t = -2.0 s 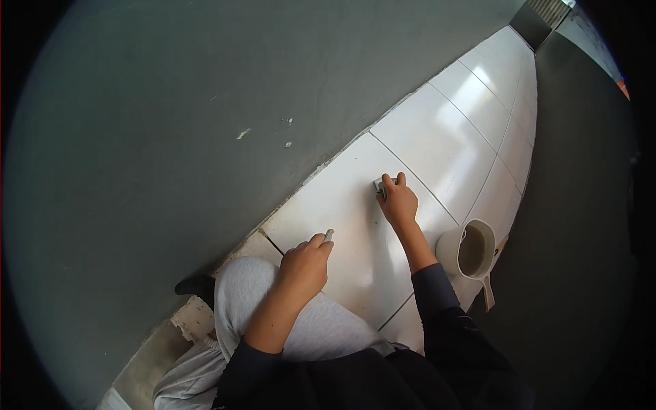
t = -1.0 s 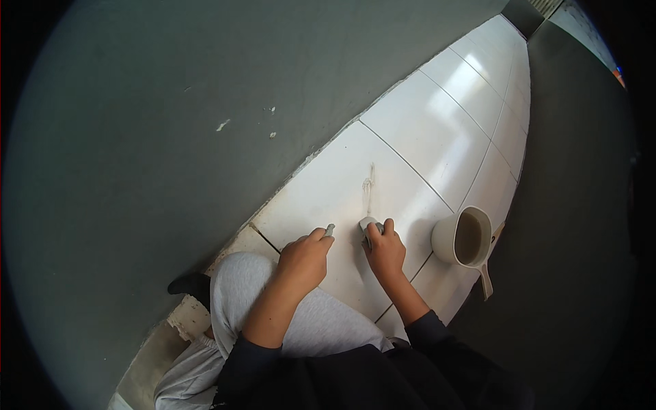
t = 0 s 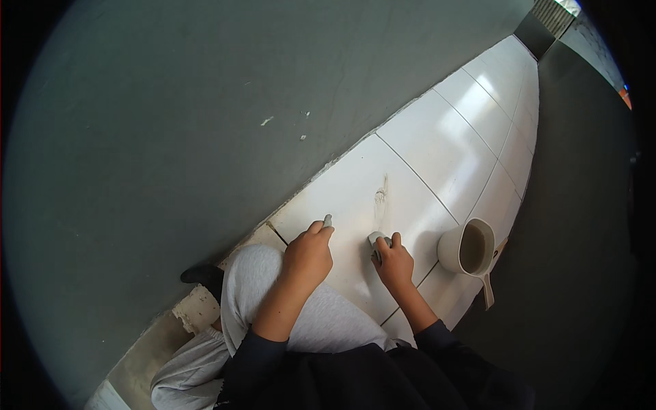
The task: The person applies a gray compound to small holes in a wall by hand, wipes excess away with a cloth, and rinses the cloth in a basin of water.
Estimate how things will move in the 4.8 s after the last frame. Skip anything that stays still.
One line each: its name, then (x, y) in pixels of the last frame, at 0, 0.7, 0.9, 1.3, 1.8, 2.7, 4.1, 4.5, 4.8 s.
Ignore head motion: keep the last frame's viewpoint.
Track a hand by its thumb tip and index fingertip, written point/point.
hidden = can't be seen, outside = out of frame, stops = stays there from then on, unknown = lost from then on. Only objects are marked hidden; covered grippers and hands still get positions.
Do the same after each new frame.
gray-green cloth: (327, 220) (301, 199) (290, 201) (292, 205) (275, 193) (290, 202) (297, 198) (284, 201) (296, 197)
small gray scrubbing pad: (377, 242) (366, 259) (358, 238) (355, 247) (336, 208) (339, 263) (328, 250) (337, 264) (321, 241)
left hand: (324, 242)/(330, 233) (294, 215)/(307, 198) (288, 209)/(301, 193) (285, 211)/(297, 196) (273, 210)/(285, 191) (284, 210)/(294, 194) (290, 207)/(301, 191) (282, 211)/(294, 195) (289, 207)/(301, 191)
right hand: (376, 258)/(380, 242) (365, 273)/(367, 256) (358, 256)/(361, 240) (353, 264)/(355, 246) (341, 222)/(340, 207) (346, 275)/(339, 262) (337, 263)/(328, 253) (348, 276)/(339, 266) (330, 253)/(323, 243)

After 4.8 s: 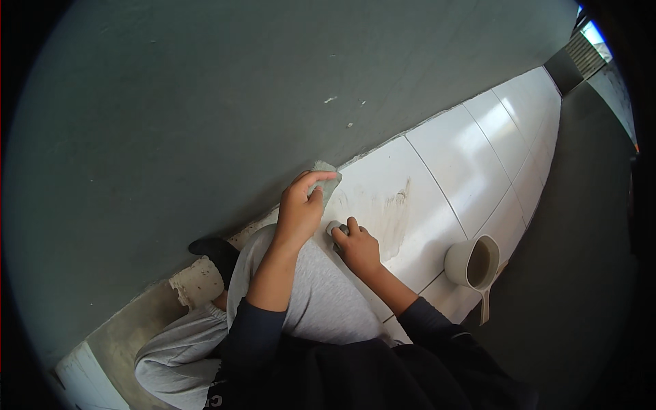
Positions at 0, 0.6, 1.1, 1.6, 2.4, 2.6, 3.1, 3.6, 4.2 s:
gray-green cloth: (326, 181) (328, 181) (322, 184) (321, 183) (315, 181) (329, 186) (303, 170) (309, 175) (310, 177)
small gray scrubbing pad: (335, 231) (352, 250) (364, 259) (352, 195) (342, 221) (351, 251) (338, 211) (331, 187) (328, 190)
left hand: (317, 190)/(333, 176) (318, 191)/(333, 177) (315, 194)/(330, 181) (313, 195)/(329, 182) (308, 194)/(323, 180) (320, 199)/(336, 184) (300, 189)/(314, 172) (303, 187)/(315, 172) (306, 186)/(318, 170)
right hand: (342, 245)/(337, 233) (356, 266)/(352, 253) (364, 275)/(364, 259) (354, 210)/(355, 194) (344, 237)/(344, 222) (355, 268)/(354, 256) (340, 225)/(340, 210) (331, 201)/(332, 186) (332, 200)/(333, 186)

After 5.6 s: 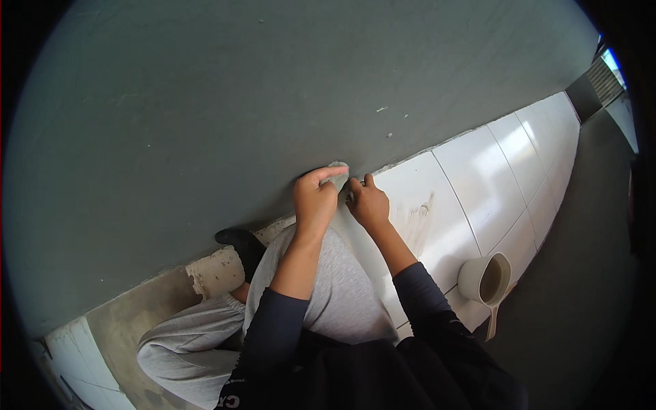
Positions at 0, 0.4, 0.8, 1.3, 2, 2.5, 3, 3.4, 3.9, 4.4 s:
small gray scrubbing pad: (351, 192) (343, 196) (351, 193) (375, 183) (373, 182) (366, 192) (340, 209) (358, 220) (357, 196) (364, 190)
right hand: (352, 201)/(353, 186) (349, 202)/(349, 187) (356, 198)/(357, 183) (372, 191)/(376, 174) (368, 194)/(373, 175) (361, 201)/(365, 185) (349, 215)/(349, 196) (360, 234)/(362, 216) (360, 208)/(364, 192) (363, 201)/(366, 185)

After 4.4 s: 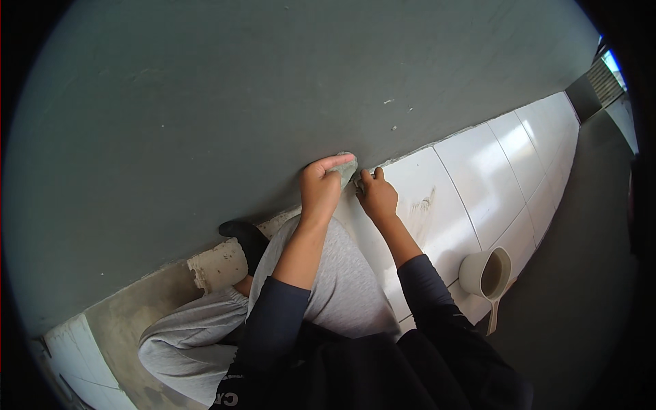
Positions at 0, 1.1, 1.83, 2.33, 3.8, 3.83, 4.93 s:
small gray scrubbing pad: (360, 184) (341, 202) (341, 195) (341, 215) (342, 198) (342, 200) (346, 209)
right hand: (359, 196)/(361, 179) (347, 212)/(346, 198) (345, 202)/(343, 188) (346, 221)/(342, 211) (344, 207)/(342, 194) (343, 208)/(342, 195) (348, 220)/(350, 205)

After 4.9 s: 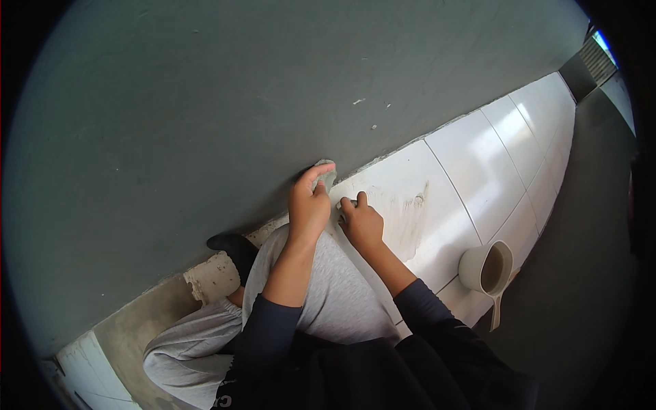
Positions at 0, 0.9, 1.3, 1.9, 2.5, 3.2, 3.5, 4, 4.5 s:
small gray scrubbing pad: (342, 209) (340, 207) (348, 205) (359, 212) (366, 218) (358, 203) (357, 192) (352, 184) (345, 212)
right hand: (345, 221)/(346, 205) (342, 217)/(340, 202) (350, 215)/(352, 201) (360, 223)/(363, 208) (367, 233)/(370, 215) (361, 214)/(364, 198) (358, 203)/(361, 184) (353, 192)/(356, 177) (348, 223)/(349, 206)

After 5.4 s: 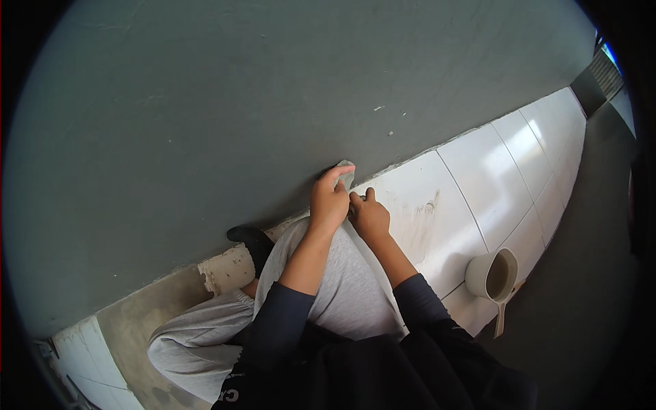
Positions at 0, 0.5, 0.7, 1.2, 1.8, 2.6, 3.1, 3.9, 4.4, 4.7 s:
gray-green cloth: (346, 176) (349, 177) (344, 177) (351, 176) (349, 177) (342, 178) (340, 235) (351, 336) (371, 291) (371, 276)
small gray scrubbing pad: (353, 206) (357, 195) (353, 210) (360, 193) (374, 189) (381, 197) (443, 265) (458, 281) (448, 281) (426, 286)
cream plastic water dipper with handle: (493, 276) (493, 276) (493, 276) (493, 276) (493, 276) (493, 276) (493, 276) (498, 273) (490, 271) (473, 272)
left hand: (341, 181)/(352, 168) (342, 183)/(355, 169) (338, 182)/(350, 169) (343, 182)/(355, 169) (343, 182)/(355, 169) (337, 186)/(348, 170) (334, 236)/(335, 208) (337, 339)/(345, 309) (363, 298)/(368, 267) (365, 279)/(353, 232)
right hand: (354, 214)/(354, 198) (352, 209)/(352, 194) (354, 221)/(353, 204) (361, 201)/(362, 185) (374, 199)/(379, 180) (380, 207)/(385, 189) (440, 254)/(443, 253) (456, 279)/(466, 270) (448, 277)/(461, 264) (425, 285)/(444, 261)

